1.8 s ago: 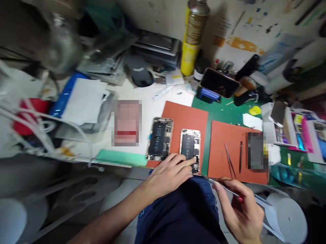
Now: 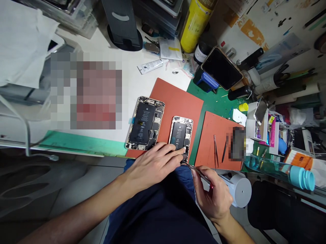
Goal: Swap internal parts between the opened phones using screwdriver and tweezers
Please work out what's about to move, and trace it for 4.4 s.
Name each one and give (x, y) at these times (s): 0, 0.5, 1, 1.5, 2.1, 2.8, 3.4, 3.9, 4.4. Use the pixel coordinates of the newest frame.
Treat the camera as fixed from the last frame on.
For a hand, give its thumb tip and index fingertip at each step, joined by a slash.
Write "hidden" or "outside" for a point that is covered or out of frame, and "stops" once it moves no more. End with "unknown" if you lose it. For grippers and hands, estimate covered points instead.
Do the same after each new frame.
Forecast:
silver precision screwdriver with red cap: (200, 174) (196, 173) (194, 172) (194, 172) (194, 171) (194, 171) (221, 171) (238, 158) (237, 134)
left hand: (177, 163)/(183, 158) (176, 162)/(182, 159) (175, 161)/(181, 157) (175, 161)/(181, 157) (175, 161)/(181, 157) (173, 160)/(181, 158) (170, 162)/(182, 159) (167, 162)/(182, 158) (167, 161)/(180, 160)
right hand: (196, 172)/(197, 169) (192, 171)/(192, 169) (191, 172)/(190, 169) (192, 171)/(189, 168) (192, 170)/(189, 169) (191, 168)/(189, 172) (215, 168)/(222, 170) (235, 157)/(246, 156) (239, 134)/(240, 136)

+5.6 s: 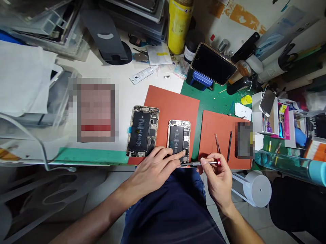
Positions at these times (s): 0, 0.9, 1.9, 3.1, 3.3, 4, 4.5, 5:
silver precision screwdriver with red cap: (201, 163) (203, 167) (206, 175) (195, 173) (193, 171) (194, 169) (191, 168) (190, 168)
left hand: (175, 164)/(178, 165) (176, 165)/(179, 165) (181, 167)/(180, 164) (176, 165)/(178, 167) stops
right hand: (203, 160)/(207, 161) (203, 167)/(209, 166) (203, 176)/(206, 173) (195, 179)/(189, 170) (195, 179)/(188, 170) (191, 170)/(190, 168) (191, 169)/(188, 168) (189, 169)/(186, 167)

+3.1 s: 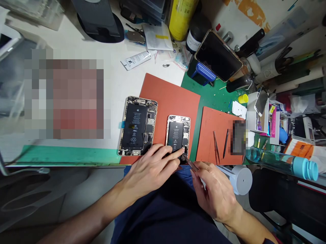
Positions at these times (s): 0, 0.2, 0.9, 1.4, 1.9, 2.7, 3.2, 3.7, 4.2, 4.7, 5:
silver precision screwdriver with red cap: (197, 171) (195, 170) (196, 167) (194, 167) (193, 167) (194, 166) (194, 166) (251, 159) (247, 134) (242, 131) (242, 143)
left hand: (174, 163)/(176, 164) (173, 162)/(175, 164) (173, 162)/(176, 163) (174, 163)/(175, 164) (174, 163)/(175, 166) (173, 162)/(176, 164) (172, 162)/(176, 164) (177, 165)/(178, 164) (167, 162)/(179, 161) (173, 164)/(182, 162) (179, 162)/(190, 155)
right hand: (196, 177)/(192, 170) (196, 178)/(191, 169) (193, 169)/(193, 167) (193, 167)/(191, 167) (191, 168)/(189, 167) (192, 167)/(189, 166) (192, 165)/(191, 166) (245, 159)/(262, 159) (247, 133)/(250, 134) (243, 130)/(245, 130) (242, 142)/(245, 142)

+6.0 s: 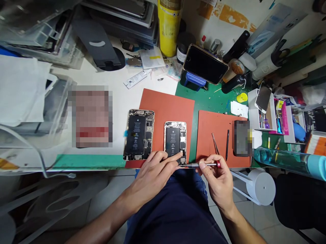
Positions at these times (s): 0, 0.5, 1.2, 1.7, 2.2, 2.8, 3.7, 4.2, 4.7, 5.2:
silver precision screwdriver with red cap: (200, 165) (201, 166) (202, 166) (201, 166) (201, 166) (213, 168) (204, 162) (195, 160) (192, 158) (191, 157)
left hand: (175, 167)/(177, 168) (180, 169)/(177, 168) (174, 165)/(178, 168) (171, 166)/(178, 167) (168, 165)/(177, 167) (181, 169)/(183, 161) (179, 166)/(184, 159) (174, 167)/(182, 163) (172, 167)/(181, 165) (173, 170)/(181, 167)
right hand: (202, 163)/(206, 163) (203, 167)/(208, 165) (204, 169)/(208, 166) (203, 168)/(208, 165) (202, 170)/(206, 166) (211, 173)/(217, 167) (202, 166)/(203, 161) (195, 164)/(190, 158) (191, 161)/(188, 160) (192, 160)/(187, 162)

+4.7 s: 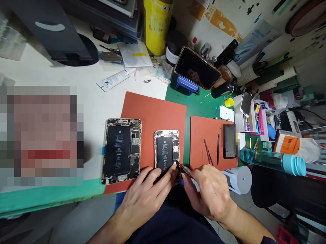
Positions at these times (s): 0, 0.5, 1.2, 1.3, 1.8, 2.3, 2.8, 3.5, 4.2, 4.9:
silver precision screwdriver with red cap: (190, 174) (188, 171) (188, 170) (188, 171) (188, 171) (189, 170) (188, 171) (193, 182) (186, 181) (185, 180)
left hand: (165, 182)/(175, 177) (166, 185)/(175, 179) (165, 188)/(175, 181) (166, 188)/(175, 181) (167, 188)/(175, 179) (168, 184)/(176, 178) (167, 183)/(176, 174) (168, 194)/(176, 184) stops
right hand: (189, 177)/(187, 177) (190, 175)/(184, 178) (188, 168)/(185, 180) (189, 170)/(184, 179) (187, 171)/(183, 180) (187, 172)/(185, 173) (188, 172)/(188, 172) (191, 180)/(191, 183) (187, 185)/(183, 188) (185, 182)/(182, 183)

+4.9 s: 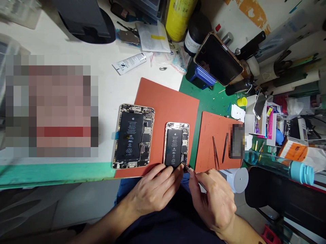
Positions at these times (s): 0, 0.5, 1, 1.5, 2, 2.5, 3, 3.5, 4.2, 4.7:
silver precision screwdriver with red cap: (194, 174) (193, 174) (200, 186) (200, 186) (198, 186) (194, 185) (204, 188) (203, 189) (201, 187) (219, 156)
left hand: (176, 184)/(183, 176) (175, 184)/(183, 176) (168, 191)/(178, 180) (169, 190)/(178, 178) (169, 189)/(179, 179) (170, 186)/(178, 179) (170, 183)/(182, 174) (170, 183)/(182, 174) (171, 183)/(181, 174) (166, 184)/(182, 176)
right hand: (194, 175)/(192, 177) (193, 172)/(192, 178) (198, 182)/(201, 190) (196, 182)/(197, 188) (194, 184)/(193, 190) (193, 184)/(191, 190) (201, 185)/(202, 189) (200, 186)/(199, 192) (198, 183)/(197, 190) (215, 157)/(218, 159)

